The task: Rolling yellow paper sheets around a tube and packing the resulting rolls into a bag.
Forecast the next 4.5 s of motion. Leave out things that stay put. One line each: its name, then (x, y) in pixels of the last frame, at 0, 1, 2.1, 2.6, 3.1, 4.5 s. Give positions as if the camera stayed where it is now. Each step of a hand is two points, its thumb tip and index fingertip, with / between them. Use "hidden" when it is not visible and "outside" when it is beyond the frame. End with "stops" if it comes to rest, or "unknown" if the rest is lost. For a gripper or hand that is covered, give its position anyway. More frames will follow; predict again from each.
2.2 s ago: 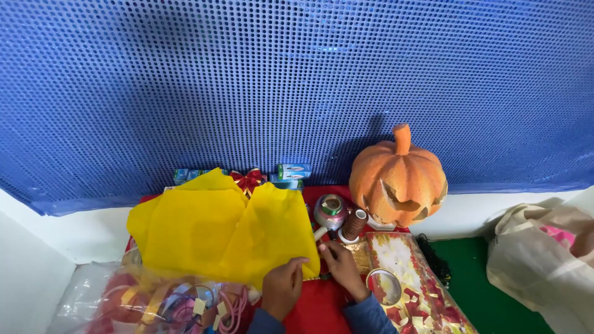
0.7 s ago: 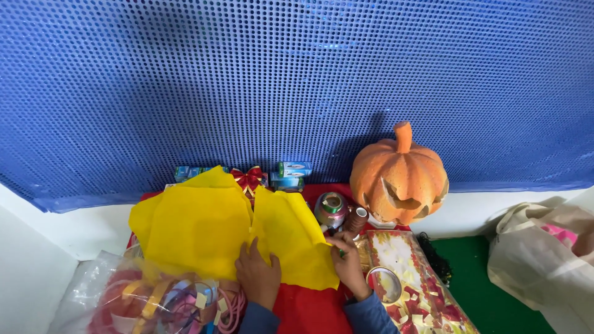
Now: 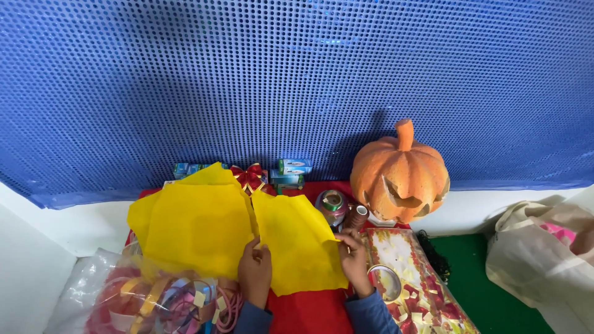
yellow paper sheet: (299, 243) (302, 237) (320, 253) (338, 289) (305, 285) (303, 266)
left hand: (264, 244)/(260, 239) (264, 242)/(260, 242) (274, 265)/(282, 239) (301, 269)/(325, 256) (283, 237)/(290, 245) (238, 248)/(255, 238)
right hand: (341, 242)/(331, 237) (348, 241)/(348, 233) (367, 238)/(363, 238) (370, 239)/(363, 236) (334, 245)/(326, 243) (344, 231)/(341, 225)

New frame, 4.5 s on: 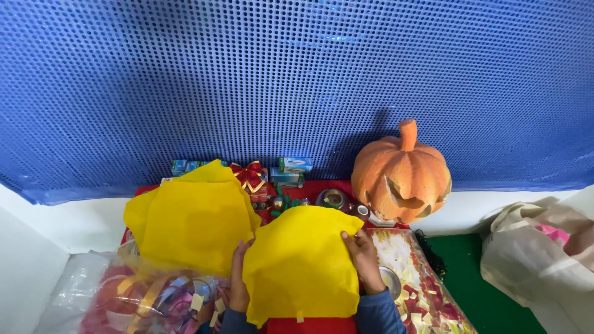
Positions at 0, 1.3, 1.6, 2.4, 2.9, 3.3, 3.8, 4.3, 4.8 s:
yellow paper sheet: (302, 264) (313, 286) (325, 303) (330, 310) (330, 311) (337, 314) (339, 311) (336, 313) (334, 312)
red and green bow ornament: (320, 255) (320, 255) (320, 255) (320, 255) (320, 255) (314, 256) (330, 235) (383, 233) (380, 234)
roll of tape: (388, 283) (388, 283) (388, 283) (387, 270) stops
left hand: (237, 246)/(253, 236) outside/(332, 297) outside/(347, 327) outside/(338, 306) outside/(340, 307) outside/(342, 305) outside/(343, 305) outside/(342, 305) outside/(337, 299)
right hand: (344, 231)/(341, 224) (378, 255)/(371, 246) (396, 305)/(393, 289) (390, 294)/(390, 285) (377, 274)/(379, 256) (327, 271)/(316, 246) (344, 241)/(335, 228) (394, 240)/(391, 226) (391, 255)/(384, 236)

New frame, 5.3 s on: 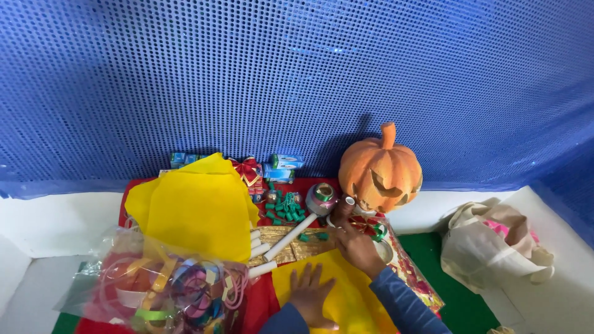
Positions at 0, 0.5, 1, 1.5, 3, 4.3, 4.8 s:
yellow paper sheet: (334, 293) (335, 300) (334, 299) (334, 299) (321, 259) (330, 263) (333, 265)
white tube: (291, 237) (288, 240) (301, 233) (325, 250) (375, 319) (399, 305) (405, 302)
red and black scissors: hidden hidden hidden hidden (353, 322) (382, 300) (387, 299)
left hand: (336, 329)/(335, 279) (327, 290)/(341, 280) (333, 286)/(335, 281) (337, 333)/(336, 282) (310, 282)/(304, 256) (313, 288)/(307, 260) (311, 281)/(310, 261)
right hand: (335, 239)/(329, 228) (287, 246)/(280, 237) (299, 235)/(294, 227) (322, 263)/(321, 248) (365, 331)/(377, 320) (396, 310)/(408, 298) (405, 302)/(412, 292)

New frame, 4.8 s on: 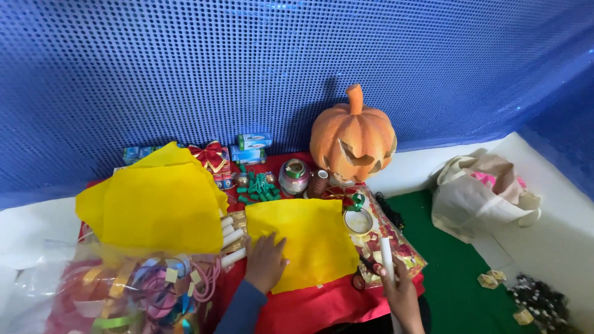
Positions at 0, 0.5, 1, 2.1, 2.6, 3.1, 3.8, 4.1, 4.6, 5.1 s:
yellow paper sheet: (302, 243) (291, 267) stops
white tube: (388, 264) (348, 258) (297, 289) stops
clear plastic bag of ribbons: (132, 289) (138, 299) (145, 301) (144, 310) stops
left hand: (287, 259)/(285, 239) (250, 313)/(264, 294) (255, 333)/(252, 311) outside/(244, 307) outside/(245, 308) outside/(248, 305) outside/(246, 306) outside/(246, 304) outside/(245, 303) outside/(246, 304)
right hand: (380, 268)/(389, 256) (350, 273)/(349, 245) (294, 297)/(278, 287) (343, 290)/(336, 276) (337, 296)/(333, 273) (336, 294)/(332, 274) (342, 291)/(334, 279) (342, 291)/(335, 278) (345, 292)/(337, 272) (347, 295)/(342, 272)

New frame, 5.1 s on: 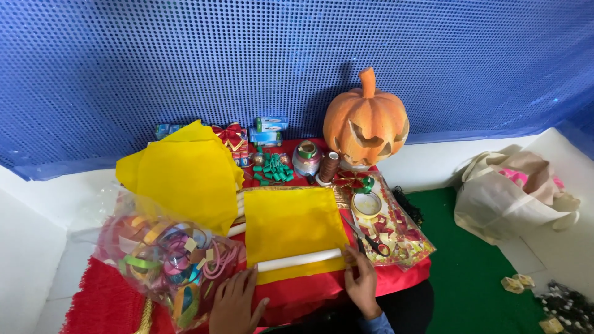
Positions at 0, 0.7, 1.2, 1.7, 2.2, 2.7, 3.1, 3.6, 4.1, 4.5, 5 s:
left hand: (268, 297)/(255, 268) (273, 295)/(253, 263) (273, 300)/(258, 265) (276, 303)/(263, 268) (273, 305)/(256, 267) (270, 304)/(257, 268) (267, 303)/(250, 270) (261, 298)/(244, 267) (294, 291)/(288, 256) (312, 286)/(295, 252) (307, 280)/(294, 253)
right hand: (351, 268)/(347, 245) (353, 274)/(346, 247) (352, 273)/(346, 247) (352, 272)/(345, 248) (352, 271)/(345, 247) (352, 272)/(346, 247) (354, 269)/(352, 246) (349, 271)/(346, 252) (319, 279)/(313, 266) (318, 278)/(314, 267) (316, 269)/(317, 263)

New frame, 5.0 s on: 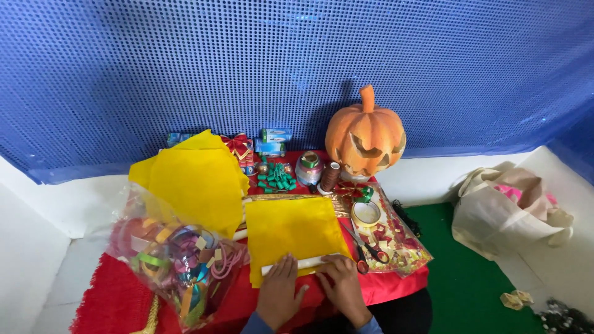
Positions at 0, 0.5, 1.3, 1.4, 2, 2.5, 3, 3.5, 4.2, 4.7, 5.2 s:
left hand: (308, 285)/(295, 259) (289, 278)/(296, 262) (288, 273)/(294, 275) (288, 273)/(294, 275) (288, 272)/(294, 273) (289, 272)/(294, 281) (294, 271)/(295, 278) stops
right hand: (317, 273)/(317, 268) (316, 265)/(317, 264) (313, 263)/(317, 262) (313, 264)/(317, 262) (314, 266)/(317, 265) (313, 265)/(309, 260) (310, 268)/(311, 266) (310, 267)/(310, 267) (307, 264)/(309, 265) (316, 275)/(314, 273) (310, 272)/(307, 272)

